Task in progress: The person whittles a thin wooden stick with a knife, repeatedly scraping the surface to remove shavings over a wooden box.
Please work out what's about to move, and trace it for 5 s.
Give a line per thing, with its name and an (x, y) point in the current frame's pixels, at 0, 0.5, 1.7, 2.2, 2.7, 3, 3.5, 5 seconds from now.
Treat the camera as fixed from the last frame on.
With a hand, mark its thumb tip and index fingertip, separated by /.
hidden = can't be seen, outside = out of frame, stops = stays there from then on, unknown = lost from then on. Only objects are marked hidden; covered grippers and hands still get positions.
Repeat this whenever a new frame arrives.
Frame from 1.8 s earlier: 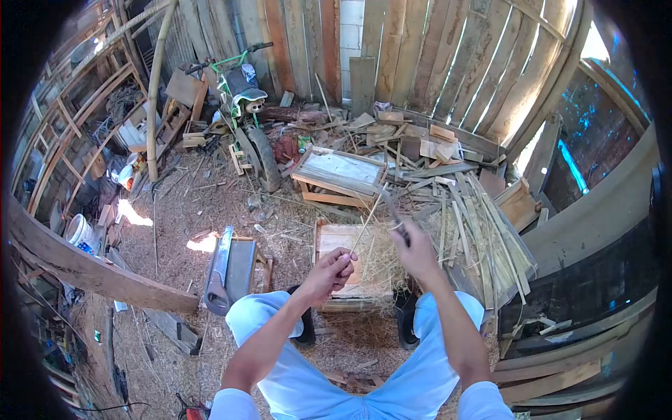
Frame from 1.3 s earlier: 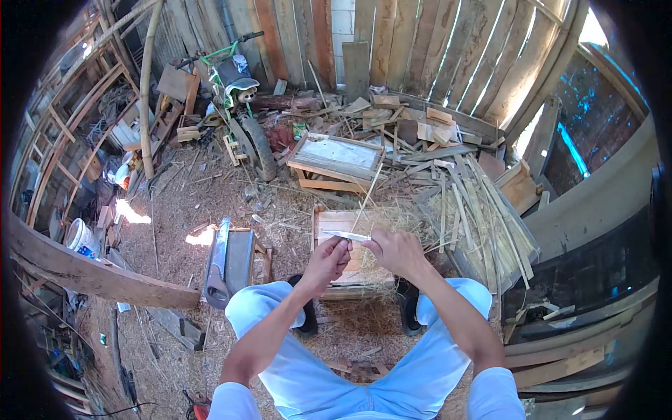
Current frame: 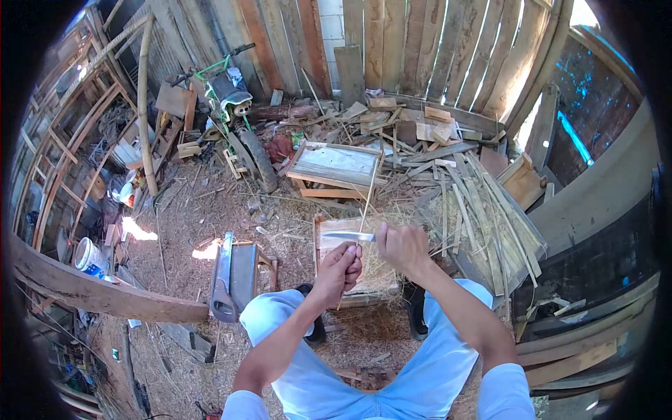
knife with dark handle: (363, 237) (367, 231) (369, 227) (431, 190) (365, 230) (426, 192) (407, 186) (389, 238)
thin wooden stick: (361, 227) (365, 234) (364, 228) (353, 242) (359, 232) (362, 237) (359, 230) (342, 213)
left hand: (354, 244)/(359, 255) (360, 249)/(362, 259) (352, 254)/(354, 260) (341, 267)/(343, 273) (349, 252)/(347, 255) (347, 265)/(346, 268) (348, 250)/(355, 256) (338, 241)/(344, 245)
right hand: (383, 221)/(393, 240) (383, 218)/(392, 236) (380, 212)/(389, 231) (432, 181)/(436, 192) (378, 217)/(387, 234) (429, 191)/(434, 201) (413, 193)/(409, 202) (392, 244)/(394, 236)

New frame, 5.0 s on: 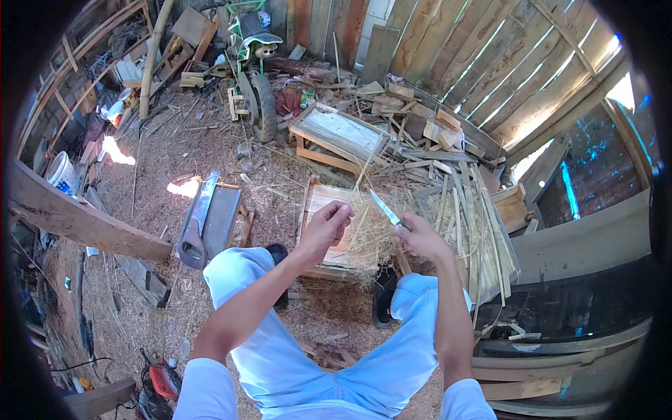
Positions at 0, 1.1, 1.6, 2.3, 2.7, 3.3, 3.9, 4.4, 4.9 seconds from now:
knife with dark handle: (393, 218) (388, 219) (377, 197) (372, 207) (364, 223) (396, 188) (366, 214) (402, 191) (382, 202)
thin wooden stick: (359, 180) (317, 173) (374, 171) (385, 193) (393, 193) (378, 200) (379, 191) (372, 212) (376, 210)
left hand: (348, 207)/(352, 213) (343, 194)/(337, 190) (351, 207)/(352, 199) (359, 225)/(361, 220) (363, 227)/(368, 224) (353, 232)/(355, 229) (354, 224)/(358, 224) (352, 234)/(355, 235) (350, 233)/(355, 237)
right hand: (396, 225)/(397, 218) (402, 226)/(392, 202) (387, 202)/(384, 194) (377, 214)/(378, 209) (371, 228)/(374, 221) (400, 197)/(403, 192) (375, 218)/(379, 213) (408, 194)/(409, 194) (390, 208)/(391, 210)

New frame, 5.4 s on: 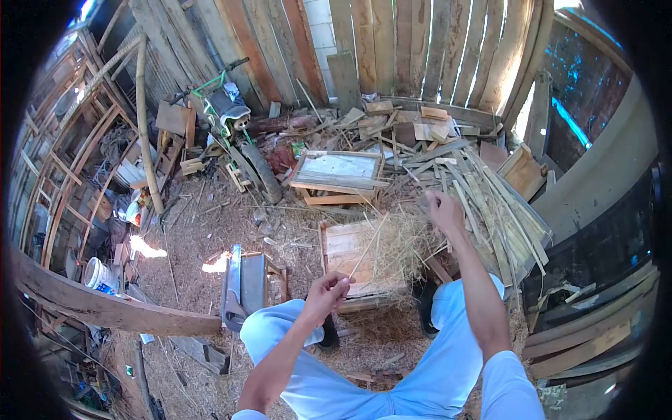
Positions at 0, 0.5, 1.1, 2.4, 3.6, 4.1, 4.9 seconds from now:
knife with dark handle: (423, 189) (381, 217) (369, 238) (366, 247) (383, 218) (400, 203) (379, 233)
thin wooden stick: (366, 249) (368, 232) (373, 231) (371, 227) (366, 229) (364, 231) (374, 227)
left hand: (348, 277)/(353, 280) (351, 262)/(358, 264) (356, 262)/(362, 265) (355, 258)/(361, 262) (349, 262)/(351, 265) (346, 264)/(350, 269) (354, 259)/(359, 264)
right hand: (430, 193)/(430, 193) (391, 222)/(392, 221) (376, 243)/(378, 241) (375, 248)/(381, 245) (392, 223)/(395, 226) (400, 206)/(402, 209) (388, 237)/(386, 240)

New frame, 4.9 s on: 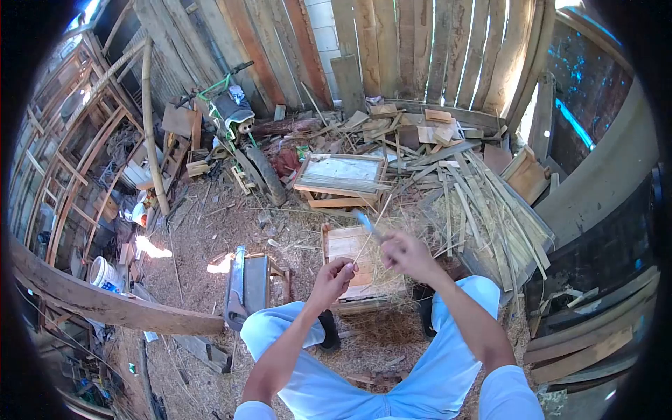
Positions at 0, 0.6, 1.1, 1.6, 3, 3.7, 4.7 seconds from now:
knife with dark handle: (377, 236) (389, 241) (418, 213) (374, 244) (366, 254) (396, 218) (398, 239)
thin wooden stick: (372, 231) (382, 240) (387, 243) (380, 234) (379, 238) (370, 261) (388, 239)
left hand: (352, 262)/(357, 267) (365, 270)/(368, 275) (366, 278)/(366, 281) (362, 267)/(366, 270) (361, 265)/(367, 271) (362, 267)/(371, 272) (368, 274)/(375, 274)
right hand: (385, 240)/(383, 243) (392, 237)/(381, 239) (418, 207)/(410, 209) (381, 245)/(372, 248) (372, 256)/(365, 262) (403, 221)/(390, 221) (401, 239)/(385, 234)

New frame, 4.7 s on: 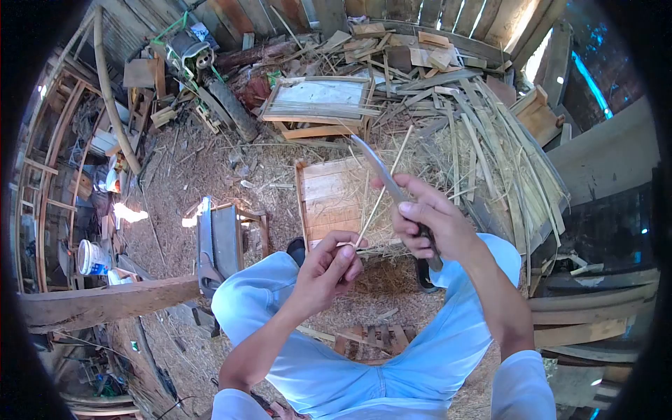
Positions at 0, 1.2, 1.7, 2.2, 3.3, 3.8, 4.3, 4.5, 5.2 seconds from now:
knife with dark handle: (398, 195) (393, 186) (386, 190) (361, 211) (431, 165) (356, 218) (359, 205) (397, 163) (366, 203)
thin wooden stick: (382, 191) (379, 200) (355, 191) (362, 195) (351, 200) (361, 193) (358, 194) (362, 208) (361, 198)
left hand: (353, 245)/(364, 242) (355, 241)/(360, 248) (336, 235)/(341, 235) (344, 238)/(345, 239) (335, 241)/(339, 245) (344, 239)/(344, 236) (344, 237)/(343, 241) (343, 246)/(344, 249) (344, 241)/(347, 241)
right hand: (404, 197)/(378, 185) (391, 174)/(378, 182) (388, 186)/(376, 184) (361, 208)/(349, 210) (428, 151)/(417, 152) (357, 215)/(345, 218) (358, 200)/(351, 207) (397, 168)/(388, 167) (362, 200)/(354, 204)

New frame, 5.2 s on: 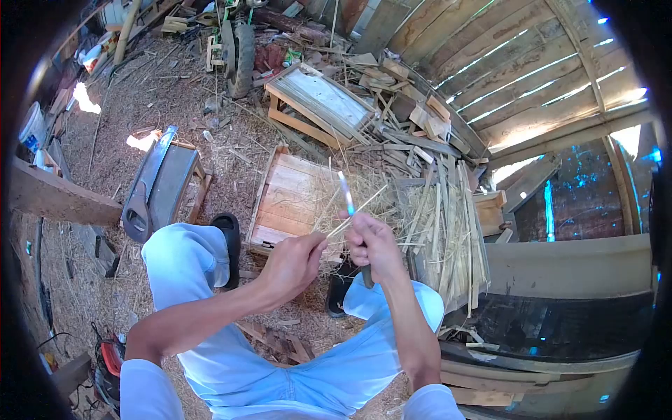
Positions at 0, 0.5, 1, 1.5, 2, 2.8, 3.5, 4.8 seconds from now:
knife with dark handle: (354, 218) (438, 193) (337, 225) (367, 214) (379, 200) (359, 219) (419, 200) (409, 199)
thin wooden stick: (355, 213) (351, 222) (356, 205) (365, 212) (357, 214) (362, 208) (368, 221) (336, 205)
left hand: (322, 243)/(322, 244) (319, 252)/(318, 251) (315, 241)/(318, 231) (327, 242)/(327, 236) (322, 241)/(321, 238) (324, 238)/(324, 236) (324, 252)/(325, 247) (330, 217)/(333, 222)
right hand: (355, 215)/(340, 214) (438, 188)/(429, 183) (341, 220)/(325, 213) (371, 208)/(355, 208) (384, 192)/(374, 194) (364, 219)/(352, 212) (419, 195)/(413, 194) (400, 201)/(399, 198)

